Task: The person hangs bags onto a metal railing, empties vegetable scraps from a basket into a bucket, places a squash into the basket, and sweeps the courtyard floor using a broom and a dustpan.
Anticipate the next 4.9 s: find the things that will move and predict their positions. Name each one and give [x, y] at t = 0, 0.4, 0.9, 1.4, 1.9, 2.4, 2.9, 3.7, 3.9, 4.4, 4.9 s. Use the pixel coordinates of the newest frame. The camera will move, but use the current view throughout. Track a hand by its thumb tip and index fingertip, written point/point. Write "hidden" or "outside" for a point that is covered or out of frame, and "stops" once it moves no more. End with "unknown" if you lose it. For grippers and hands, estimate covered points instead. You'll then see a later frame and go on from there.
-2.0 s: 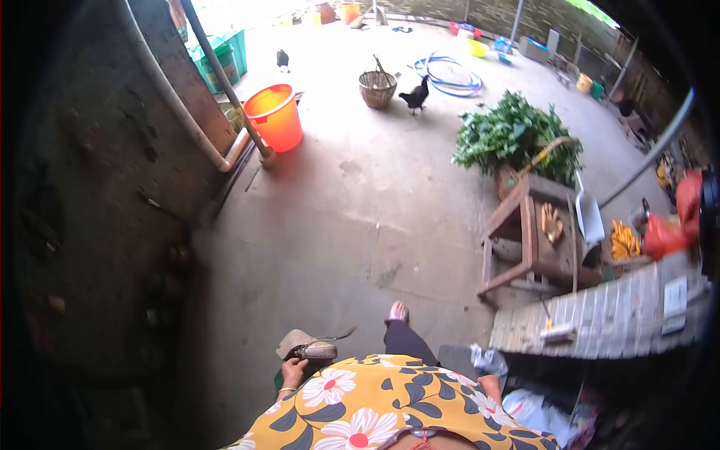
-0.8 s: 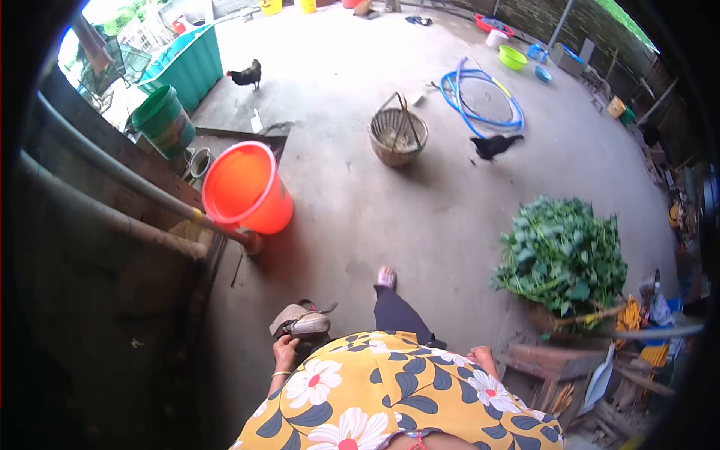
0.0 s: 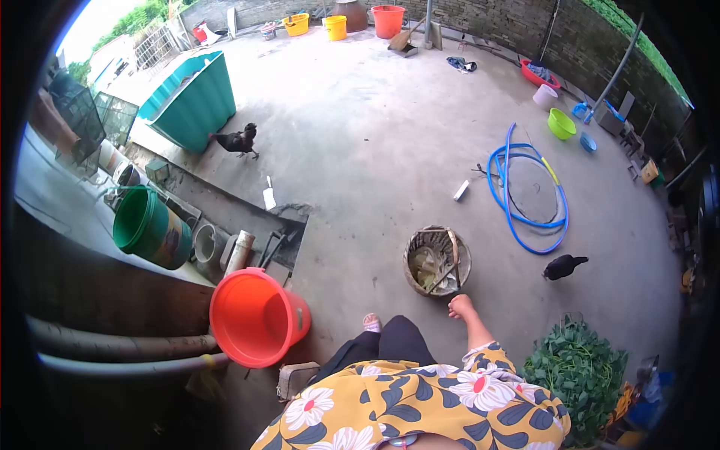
beige and brown handbag with chain strap: [297, 379] [294, 299] [299, 190] [316, 108] [325, 58] [320, 34] [330, 1] outside outside outside outside
grey patterned bag with red-green strap: hidden hidden hidden hidden hidden hidden [330, 2] outside outside outside outside
wicker basket with handle: [436, 262] [437, 266] [438, 227] [431, 141] [411, 91] [406, 75] hidden hidden hidden hidden hidden
pale vegetable peels: [431, 268] [431, 267] [431, 228] [425, 139] [409, 89] [402, 73] hidden hidden hidden hidden hidden
left hand: [286, 391]/[292, 392] [288, 290]/[291, 296] [311, 179]/[310, 188] [310, 109]/[306, 116] [325, 56]/[321, 60] [316, 33]/[314, 35] [325, 0]/[325, 1] outside outside outside outside
right hand: [450, 307]/[450, 305] [451, 257]/[459, 255] [443, 181]/[444, 184] [428, 102]/[429, 104] [407, 62]/[411, 64] [397, 41]/[401, 43] [357, 10]/[357, 10] outside outside outside outside

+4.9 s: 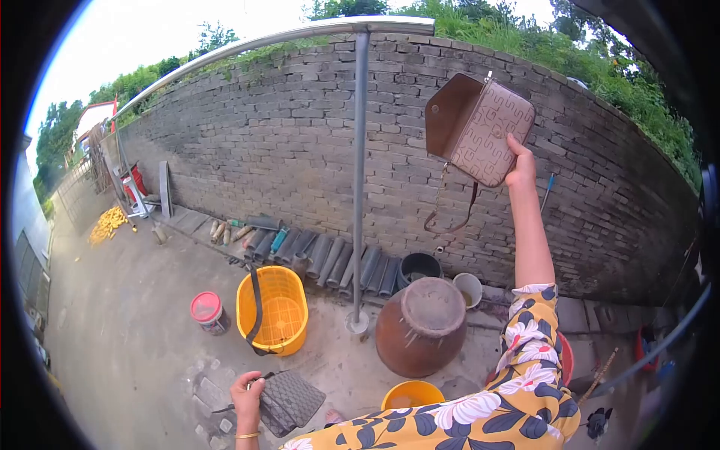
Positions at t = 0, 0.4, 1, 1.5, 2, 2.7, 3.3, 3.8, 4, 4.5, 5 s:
beige and brown handbag with chain strap: [486, 130] [459, 63] [437, 42] [426, 45] [419, 45] [430, 52] [434, 50] [422, 50] [425, 53] [426, 42] [424, 54]
grey patterned bag with red-green strap: [289, 402] [247, 354] [276, 326] [279, 326] [280, 330] [286, 346] [291, 346] [292, 342] [293, 336] [294, 337] [293, 320]
left hand: [265, 384]/[262, 377] [221, 337]/[218, 331] [250, 318]/[246, 315] [255, 316]/[252, 314] [257, 321]/[255, 319] [261, 341]/[258, 338] [269, 347]/[266, 345] [272, 338]/[270, 336] [272, 337]/[270, 334] [274, 341]/[273, 341] [275, 325]/[273, 326]
right hand: [511, 135]/[507, 133] [475, 59]/[475, 59] [454, 32]/[451, 34] [434, 16]/[439, 15] [431, 19]/[441, 15] [468, 34]/[476, 36] [459, 33]/[451, 35] [442, 29]/[440, 29] [448, 38]/[445, 39] [449, 25]/[443, 25] [452, 40]/[443, 41]

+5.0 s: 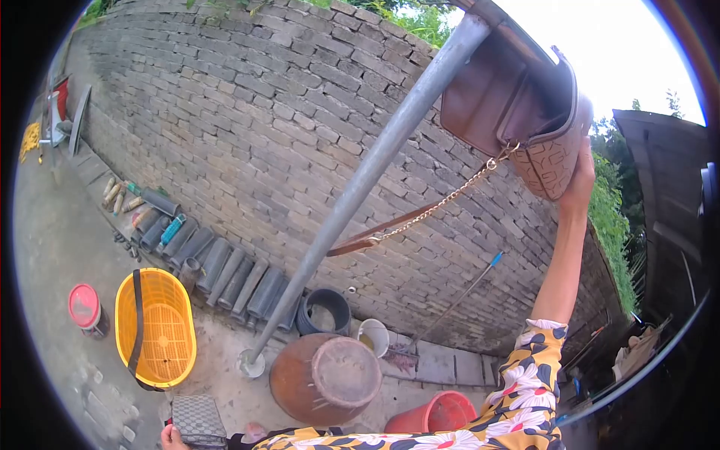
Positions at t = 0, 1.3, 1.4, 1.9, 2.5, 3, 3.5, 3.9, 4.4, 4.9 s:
right hand: [589, 141]/[570, 127] [58, 272]/[59, 266] unknown

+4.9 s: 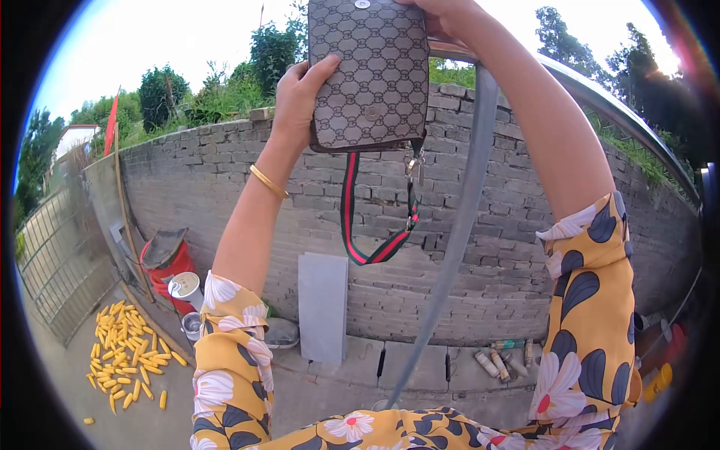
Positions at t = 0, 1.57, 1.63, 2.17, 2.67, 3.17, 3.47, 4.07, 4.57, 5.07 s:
grey patterned bag with red-green strap: [369, 73] hidden [411, 101] [419, 111] hidden hidden hidden hidden hidden hidden

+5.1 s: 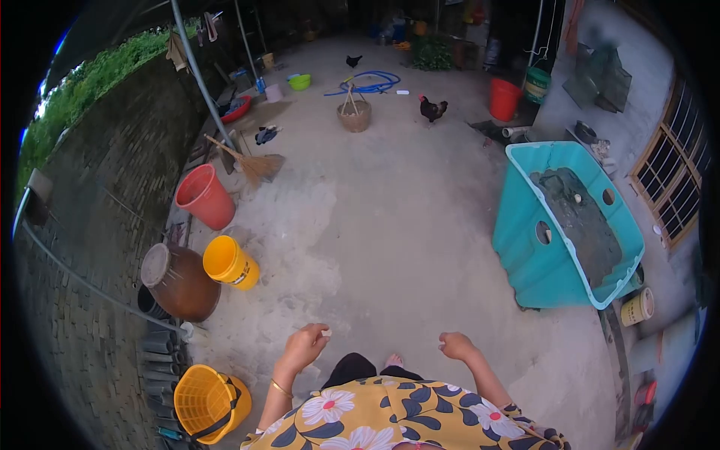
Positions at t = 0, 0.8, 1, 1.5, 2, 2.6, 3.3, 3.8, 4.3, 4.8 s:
wicker basket with handle: [354, 115] [354, 115] [354, 115] [354, 115] [354, 115] [356, 115] [325, 116] [263, 132] [205, 155] [170, 177]
pale vegetable peels: hidden [355, 114] [355, 114] [355, 114] [355, 114] [353, 113] [321, 114] [259, 129] [201, 152] [174, 172]
left hand: [328, 340]/[327, 331] [345, 122]/[345, 120] [344, 111]/[343, 110] [322, 98]/[320, 98] [306, 80]/[304, 80] [307, 75]/[305, 77] [304, 81]/[302, 84] [271, 103]/[266, 103] [218, 118]/[215, 118] [180, 130]/[180, 130]
right hand: [441, 349]/[443, 342] [429, 200]/[431, 202] [416, 160]/[417, 162] [361, 95]/[361, 96] [352, 84]/[353, 87] [351, 88]/[353, 89] [314, 88]/[315, 88] [258, 77]/[260, 77] [216, 94]/[218, 96] [198, 126]/[200, 126]

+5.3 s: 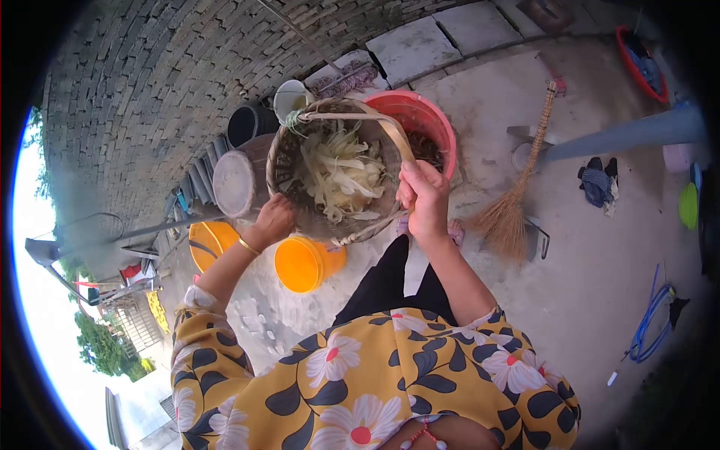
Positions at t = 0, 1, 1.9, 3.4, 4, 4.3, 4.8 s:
wicker basket with handle: [338, 172] [348, 181] [336, 178] [329, 175] [338, 163] [324, 152] [301, 148]
pale vegetable peels: [338, 171] [346, 180] [336, 179] [332, 172] [334, 180] [336, 174] [347, 149]
yellow squash: hidden hidden [362, 157] [334, 171] [449, 135] [509, 165] [471, 162]
left hand: [294, 224]/[292, 219] [299, 224]/[301, 226] [293, 214]/[299, 221] [285, 184]/[301, 183] [278, 206]/[279, 192] [300, 207]/[303, 186] [314, 191]/[317, 170]
right hand: [411, 165]/[408, 181] [384, 159]/[384, 156] [384, 160]/[395, 153] [325, 214]/[321, 192] [419, 158]/[427, 136] [485, 161]/[489, 157] [446, 165]/[454, 164]

